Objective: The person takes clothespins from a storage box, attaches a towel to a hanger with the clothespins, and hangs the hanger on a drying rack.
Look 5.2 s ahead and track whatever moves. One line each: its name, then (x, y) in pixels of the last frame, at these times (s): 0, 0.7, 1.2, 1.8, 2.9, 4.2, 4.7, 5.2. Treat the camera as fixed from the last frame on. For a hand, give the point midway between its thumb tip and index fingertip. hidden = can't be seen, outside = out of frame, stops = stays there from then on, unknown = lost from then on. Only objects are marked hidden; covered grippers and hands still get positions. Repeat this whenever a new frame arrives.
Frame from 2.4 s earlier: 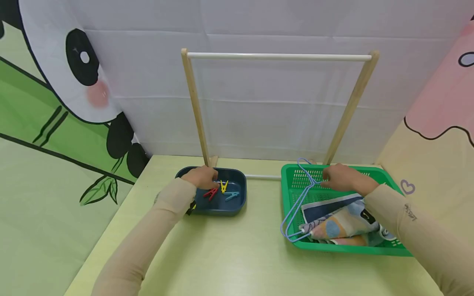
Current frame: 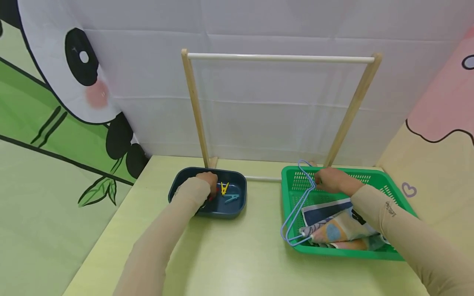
light blue wire hanger: (314, 187) (317, 184) (320, 184) (326, 181) (336, 172) (356, 154) (365, 147) (372, 138)
pastel spotted towel: (342, 228) (342, 228) (343, 228) (345, 227) (350, 222) (358, 218) (364, 217) (366, 214)
red clothespin: (211, 197) (212, 192) (217, 188) (217, 190) (220, 191) (229, 178) (232, 176) (236, 172)
left hand: (206, 193) (208, 188) (209, 184) (208, 189) (211, 190) (222, 178) (227, 176) (233, 172)
right hand: (309, 188) (312, 183) (311, 180) (316, 174) (327, 166) (347, 148) (357, 139) (363, 131)

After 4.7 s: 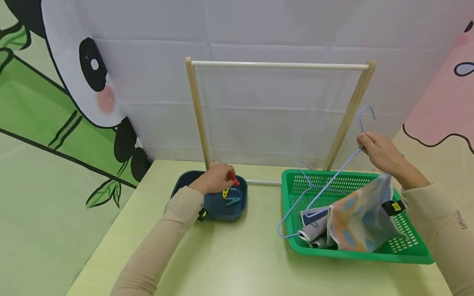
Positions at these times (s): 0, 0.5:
light blue wire hanger: (361, 149) (368, 140)
right hand: (354, 142) (360, 134)

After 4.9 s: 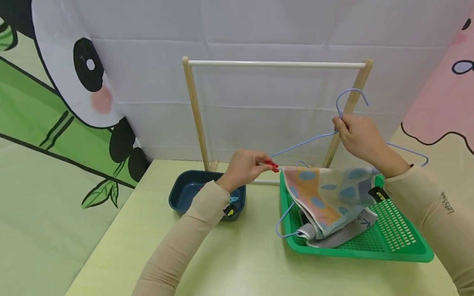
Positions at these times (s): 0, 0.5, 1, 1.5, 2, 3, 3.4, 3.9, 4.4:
red clothespin: (273, 165) (279, 167) (283, 169) (285, 169) (285, 168) (284, 167) (283, 168) (282, 170) (284, 165)
left hand: (266, 167) (273, 169) (279, 171) (281, 171) (280, 172) (279, 171) (278, 173) (276, 175) (280, 170)

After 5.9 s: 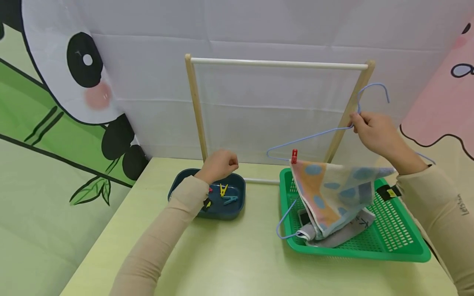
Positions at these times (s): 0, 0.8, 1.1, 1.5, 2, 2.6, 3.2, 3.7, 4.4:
light blue wire hanger: (352, 127) (365, 118) (371, 113) (377, 107) (379, 101) (374, 105) (361, 116) (349, 123) (348, 122)
pastel spotted towel: (334, 192) (342, 187) (346, 185) (347, 181) (344, 175) (339, 176) (331, 180) (324, 183) (322, 182)
red clothespin: (294, 156) (303, 150) (306, 148) (307, 140) (306, 132) (302, 133) (294, 141) (287, 147) (286, 147)
left hand: (231, 168) (217, 175) (214, 180) (218, 186) (223, 187) (222, 188) (222, 193) (220, 196) (223, 191)
right hand: (342, 121) (355, 111) (361, 105) (366, 99) (369, 93) (364, 97) (352, 109) (339, 116) (338, 116)

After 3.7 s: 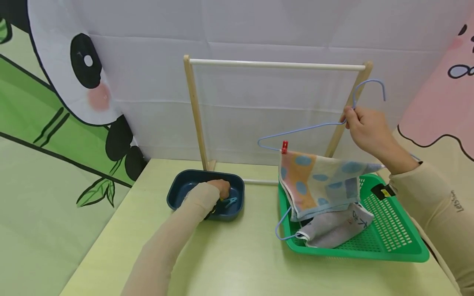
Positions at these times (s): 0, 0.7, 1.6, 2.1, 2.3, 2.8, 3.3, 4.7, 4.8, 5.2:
light blue wire hanger: (345, 123) (344, 123) (341, 126) (339, 127) (337, 129) (333, 131) (330, 133) (336, 132) (336, 132) (332, 137)
pastel spotted towel: (321, 183) (319, 182) (319, 184) (318, 186) (317, 186) (316, 187) (316, 188) (315, 187) stops
red clothespin: (284, 147) (284, 148) (282, 149) (281, 150) (280, 152) (278, 153) (277, 154) (278, 145) stops
yellow clothespin: hidden (223, 197) (222, 188) (224, 181) (224, 179) (223, 173) (228, 170) (256, 166) (258, 166) (263, 168)
left hand: (219, 195) (222, 190) (219, 183) (219, 182) (219, 179) (218, 175) (224, 173) (253, 166) (255, 167) (259, 168)
right hand: (336, 116) (335, 117) (333, 118) (330, 122) (328, 124) (323, 128) (320, 129) (326, 127) (326, 128) (322, 135)

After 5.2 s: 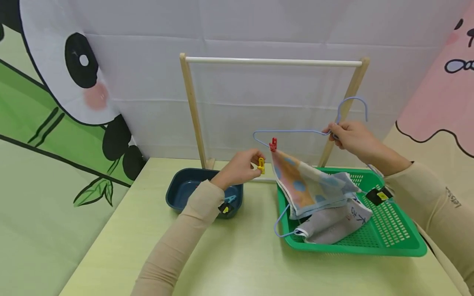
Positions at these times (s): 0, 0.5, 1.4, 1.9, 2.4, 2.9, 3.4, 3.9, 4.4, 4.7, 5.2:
light blue wire hanger: (329, 134) (326, 139) (317, 144) (317, 141) (315, 142) (319, 136) (319, 134) (316, 136) (314, 137) stops
pastel spotted towel: (310, 186) (308, 187) (311, 189) (314, 189) (315, 190) (318, 189) (319, 189) (316, 187) (311, 188) stops
red clothespin: (273, 145) (273, 143) (266, 148) (266, 146) (265, 147) (268, 140) (266, 138) (263, 141) stops
yellow clothespin: (261, 165) (267, 169) (280, 175) (288, 177) (295, 181) (303, 184) (309, 189) (319, 193) (324, 196) stops
left hand: (257, 166) (263, 171) (275, 176) (283, 176) (289, 181) (297, 185) (301, 187) (310, 195) (316, 198) (318, 200) (318, 202)
right hand: (319, 131) (316, 141) (305, 140) (304, 137) (302, 136) (307, 130) (305, 128) (304, 130) (301, 131) stops

